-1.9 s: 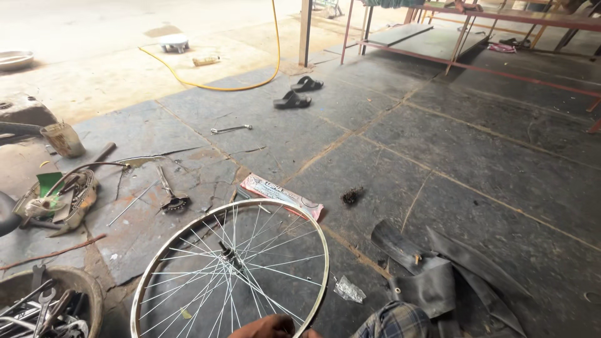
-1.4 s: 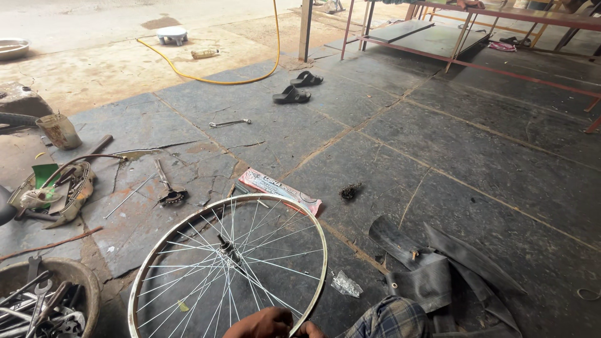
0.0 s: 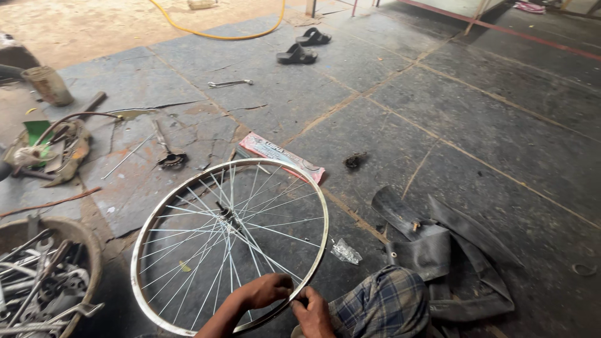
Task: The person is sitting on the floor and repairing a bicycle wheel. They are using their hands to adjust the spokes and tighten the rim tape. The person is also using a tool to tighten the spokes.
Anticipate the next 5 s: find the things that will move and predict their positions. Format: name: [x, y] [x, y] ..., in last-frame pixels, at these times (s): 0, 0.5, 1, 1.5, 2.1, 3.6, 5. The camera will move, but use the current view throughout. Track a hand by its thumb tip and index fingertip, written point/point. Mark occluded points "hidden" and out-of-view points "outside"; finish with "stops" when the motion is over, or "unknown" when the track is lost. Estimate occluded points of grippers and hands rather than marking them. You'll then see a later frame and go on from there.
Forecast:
silver spoked bicycle wheel: [230, 240] [230, 236] [226, 236] [227, 237] [227, 239] [218, 233] [222, 253]
left hand: [289, 294]/[288, 293] [289, 290]/[286, 291] [287, 296]/[287, 293] [288, 294]/[288, 291] [290, 291]/[290, 293] [276, 277]/[276, 271] [282, 252]/[281, 258]
right hand: [292, 301]/[296, 300] [293, 299]/[295, 298] [292, 301]/[294, 298] [293, 301]/[294, 301] [296, 302]/[296, 300] [334, 251]/[338, 248] [338, 252]/[339, 246]

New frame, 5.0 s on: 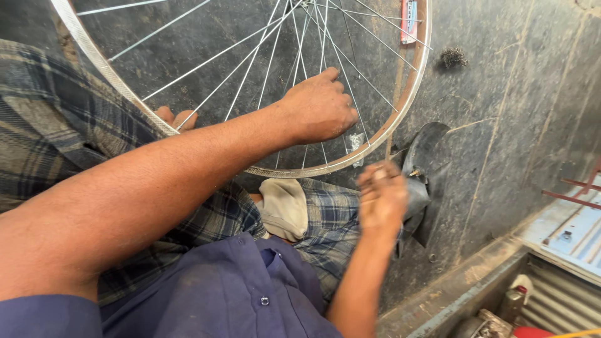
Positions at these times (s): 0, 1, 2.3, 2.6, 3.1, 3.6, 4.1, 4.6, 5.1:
silver spoked bicycle wheel: [268, 33] [265, 36] [262, 33] [265, 33] [269, 6] [300, 12] [319, 33] [319, 41] [324, 47]
left hand: [343, 120]/[330, 122] [346, 122]/[338, 123] [348, 120]/[337, 123] [348, 122]/[338, 124] [353, 146]/[349, 139] [350, 152]/[348, 144] [353, 152]/[354, 141] [349, 152]/[348, 145] [353, 159]/[355, 148]
right hand: [378, 172]/[382, 166] [357, 165]/[361, 161] [358, 160]/[362, 160] [358, 162]/[364, 161] [358, 159]/[362, 159] [353, 160]/[354, 160] [363, 168]/[364, 166] stops

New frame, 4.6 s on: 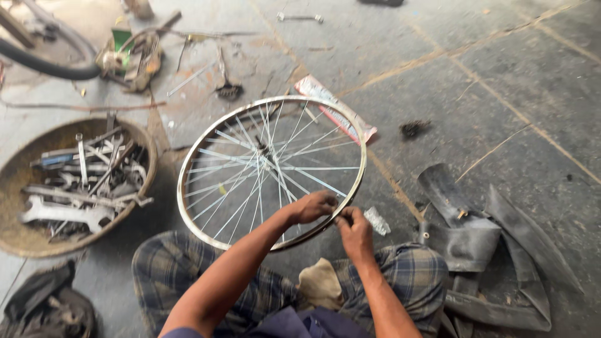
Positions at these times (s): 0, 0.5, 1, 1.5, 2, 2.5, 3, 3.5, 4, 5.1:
silver spoked bicycle wheel: [270, 171] [272, 172] [272, 172] [275, 173] [273, 172] [279, 166] [281, 165] [281, 165] [274, 177] [266, 170]
left hand: [332, 211]/[335, 207] [333, 213]/[337, 207] [336, 212]/[337, 208] [336, 213]/[337, 211] [334, 211]/[336, 205] [334, 209]/[334, 208] [333, 210]/[337, 205] [334, 209]/[335, 208] [327, 230]/[325, 227] [278, 187]/[271, 182]
right hand: [337, 216]/[341, 213] [340, 217]/[340, 215] [341, 218]/[341, 216] [341, 219]/[342, 219] [341, 216]/[343, 214] [340, 215]/[340, 214] [340, 213]/[340, 211] [340, 215]/[340, 213] [342, 228]/[340, 228] [321, 224]/[328, 232]

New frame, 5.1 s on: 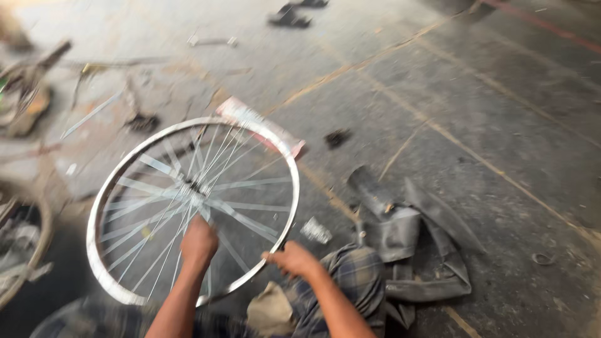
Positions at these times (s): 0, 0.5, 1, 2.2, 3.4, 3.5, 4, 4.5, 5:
left hand: [211, 224]/[203, 220] [216, 205]/[220, 212] [202, 186]/[207, 180] [206, 207]/[215, 204] [229, 253]/[224, 262] [226, 254]/[223, 262] [233, 273]/[241, 250] [236, 253]/[229, 260] [236, 251]/[229, 256]
right hand: [264, 256]/[274, 262] [267, 264]/[280, 270] [260, 256]/[270, 264] [260, 252]/[268, 257] [282, 233]/[281, 238] [299, 228]/[296, 226] [279, 217]/[281, 208] [275, 220]/[280, 218] [304, 204]/[303, 201]

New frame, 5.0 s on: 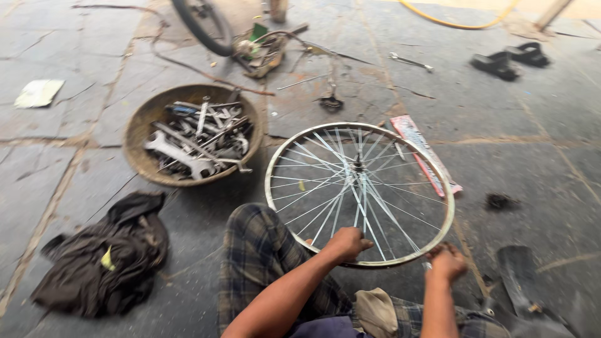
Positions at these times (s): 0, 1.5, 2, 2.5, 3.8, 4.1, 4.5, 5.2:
silver spoked bicycle wheel: [359, 188] [350, 201] [352, 198] [352, 199] [353, 192] [351, 191] [362, 186] [369, 198]
left hand: [372, 244]/[361, 245] [399, 242]/[390, 249] [397, 238]/[389, 242] [393, 233]/[386, 235] [397, 235]/[389, 243] [397, 235]/[387, 234] [401, 262]/[402, 260] [404, 267]/[403, 264]
right hand: [443, 242]/[443, 239] [403, 269]/[405, 268] [403, 269]/[405, 267] [402, 263]/[404, 262] [401, 268]/[407, 267] [401, 266]/[404, 266] [407, 268]/[408, 270] [409, 275]/[407, 274]

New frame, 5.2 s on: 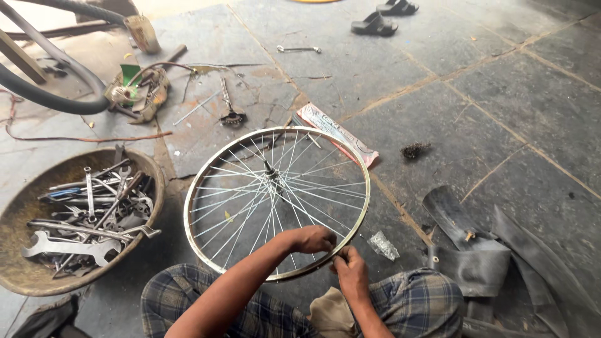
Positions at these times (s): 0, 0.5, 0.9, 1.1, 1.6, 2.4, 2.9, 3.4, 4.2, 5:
left hand: [330, 250]/[331, 248] [335, 249]/[339, 239] [332, 250]/[339, 240] [332, 254]/[340, 244] [331, 252]/[337, 242] [331, 255]/[333, 250] [333, 254]/[334, 251] [331, 251]/[335, 240] stops

